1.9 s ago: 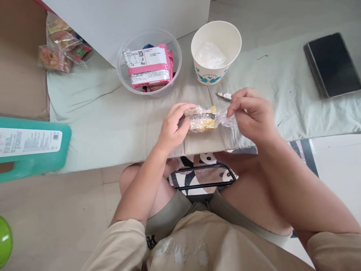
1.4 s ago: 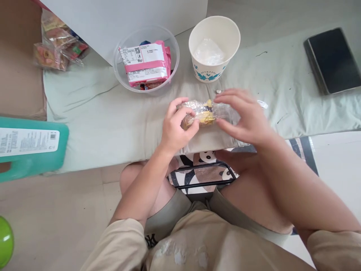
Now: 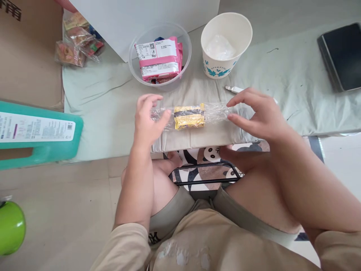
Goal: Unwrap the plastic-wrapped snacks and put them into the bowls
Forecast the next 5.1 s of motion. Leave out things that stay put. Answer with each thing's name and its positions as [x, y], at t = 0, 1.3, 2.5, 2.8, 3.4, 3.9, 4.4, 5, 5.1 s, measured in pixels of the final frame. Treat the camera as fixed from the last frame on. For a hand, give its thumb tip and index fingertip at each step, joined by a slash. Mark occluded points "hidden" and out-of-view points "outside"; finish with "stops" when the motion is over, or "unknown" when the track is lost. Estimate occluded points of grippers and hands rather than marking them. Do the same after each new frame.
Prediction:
yellow snack packet with black stripe: [189, 117] [197, 114] [191, 117] [193, 117] [196, 122] [193, 119] [195, 124] stops
clear plastic wrap sheet: [193, 117] [199, 114] [185, 114] [192, 115] [202, 120] [197, 112] [196, 121] [203, 128] [205, 130]
left hand: [169, 113]/[163, 102] [175, 117]/[171, 111] [145, 105]/[146, 101] [151, 109]/[154, 105] [186, 122]/[193, 115] [185, 129]/[186, 134] [171, 143]/[170, 145] [173, 157]/[170, 157] [171, 146]/[167, 150]
right hand: [228, 117]/[226, 111] [239, 93]/[241, 102] [221, 110]/[221, 119] [234, 97]/[228, 95] [239, 87]/[232, 87] [210, 118]/[203, 117] [214, 141]/[217, 145] [220, 165]/[216, 166] [217, 156]/[216, 160]

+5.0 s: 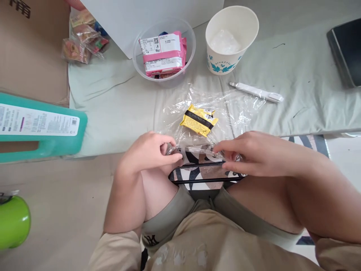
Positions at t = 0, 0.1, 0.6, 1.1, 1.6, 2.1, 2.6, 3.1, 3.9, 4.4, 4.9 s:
yellow snack packet with black stripe: [199, 120] [199, 120] [199, 121] [205, 112] [157, 33] outside [155, 20] [164, 26] stops
left hand: [175, 153]/[172, 154] [173, 141]/[169, 146] [186, 102]/[189, 94] [178, 110]/[176, 96] [178, 109]/[174, 96] [178, 109]/[175, 95] [179, 108]/[176, 95] [179, 109]/[176, 95] [170, 103]/[162, 89] [170, 147]/[182, 137] [181, 147]/[181, 134]
right hand: [222, 162]/[218, 163] [219, 152]/[219, 157] [199, 130]/[200, 112] [209, 123]/[209, 109] [169, 59]/[164, 30] [177, 24]/outside [174, 11]/[163, 20] [198, 115]/[190, 105] [257, 160]/[263, 162] [268, 144]/[274, 147] [277, 112]/[291, 117]

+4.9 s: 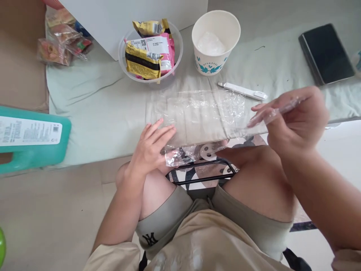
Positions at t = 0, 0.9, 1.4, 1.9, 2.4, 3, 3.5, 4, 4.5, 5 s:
clear plastic wrap sheet: [203, 124] [182, 122] [186, 125] [190, 124] [193, 120] [198, 173] [221, 134] [204, 124] [207, 119] [200, 106]
left hand: [175, 148]/[175, 135] [145, 118]/[143, 124] [146, 125]/[149, 128] [151, 124]/[144, 115] [198, 143]/[203, 126] [167, 133]/[172, 134] [202, 117]/[198, 113] [185, 95]/[187, 96] [189, 108]/[183, 94] [193, 107]/[195, 103]
right hand: [262, 108]/[274, 112] [223, 106]/[220, 117] [225, 116]/[223, 116] [226, 119]/[236, 95] [216, 125]/[209, 120] [216, 133]/[208, 110] [217, 107]/[222, 104] [217, 98]/[221, 105] [242, 84]/[232, 80] [210, 104]/[215, 104]

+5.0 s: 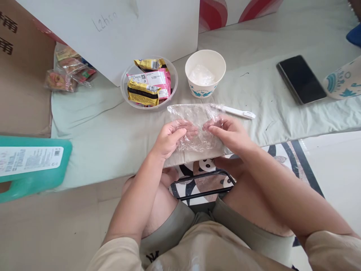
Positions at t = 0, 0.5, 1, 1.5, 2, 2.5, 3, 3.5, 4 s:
clear plastic wrap sheet: [196, 128] [200, 137] [202, 142] [198, 129] [200, 137] [224, 126] [200, 72] [203, 89] hidden
left hand: [190, 130]/[191, 125] [175, 124]/[181, 132] [188, 135]/[188, 118] [200, 130]/[196, 127] [194, 128]/[192, 132] [197, 128]/[191, 121] [194, 126]/[191, 126] [187, 123]/[186, 124] [67, 119]/[97, 131]
right hand: [206, 128]/[210, 126] [222, 120]/[217, 130] [206, 125]/[205, 123] [197, 131]/[199, 126] [209, 123]/[203, 138] [213, 129]/[222, 133] [203, 77]/[213, 70] [203, 92]/[204, 94] [182, 71]/[184, 72]

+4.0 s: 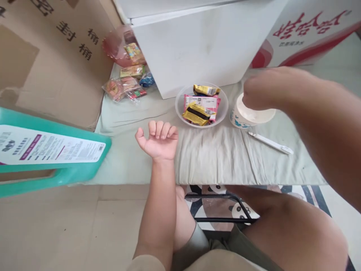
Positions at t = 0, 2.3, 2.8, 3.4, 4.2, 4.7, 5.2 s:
red snack packet: [131, 88] [250, 148] [246, 145] [242, 151] [234, 142] [234, 137] [233, 138]
clear plastic wrap sheet: hidden [247, 149] [243, 143] [240, 155] [234, 143] [235, 138] [234, 139]
white utility knife: [271, 143] [271, 143] [271, 143] [271, 143] [271, 143] [268, 149] [247, 149]
left hand: [136, 123]/[153, 137] [234, 167]/[237, 148] [244, 156]/[228, 138] [241, 155]/[238, 144] [231, 150]/[233, 142] [234, 144]/[232, 138] [235, 143]/[231, 138]
right hand: [236, 99]/[238, 100] [259, 141]/[250, 132] [252, 148]/[242, 136] [245, 151]/[237, 150] [266, 140]/[264, 130] [264, 152]/[263, 154] [244, 153]/[240, 157]

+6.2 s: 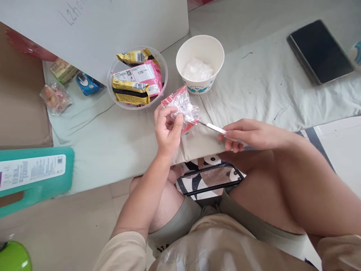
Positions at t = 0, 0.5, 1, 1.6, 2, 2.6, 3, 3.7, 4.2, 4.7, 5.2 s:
red snack packet: [180, 110] [191, 125] [192, 128] [192, 128] [187, 130] [187, 132] [187, 130] stops
clear plastic wrap sheet: [183, 110] [194, 124] [194, 128] [206, 120] [193, 120] [186, 124] [188, 127] [184, 130] [191, 131] [192, 135] [191, 151]
white utility knife: [221, 131] [242, 97] [254, 93] stops
left hand: [181, 116]/[177, 112] [183, 124]/[176, 116] [176, 126]/[175, 121] [169, 115]/[169, 121] [150, 117]/[150, 119] [149, 115]/[146, 122] [165, 127]/[149, 114] [134, 127]/[123, 121] [165, 140]/[162, 133] [192, 170]/[195, 172] [189, 145]/[188, 145]
right hand: [218, 139]/[223, 147] [242, 100]/[237, 95] [212, 130]/[196, 110] [249, 100]/[240, 101] [206, 140]/[189, 139] [202, 132]/[200, 137] [208, 144]/[200, 143] [211, 145]/[205, 138] [210, 151]/[210, 155] [203, 162]/[207, 155] [205, 135]/[203, 137]

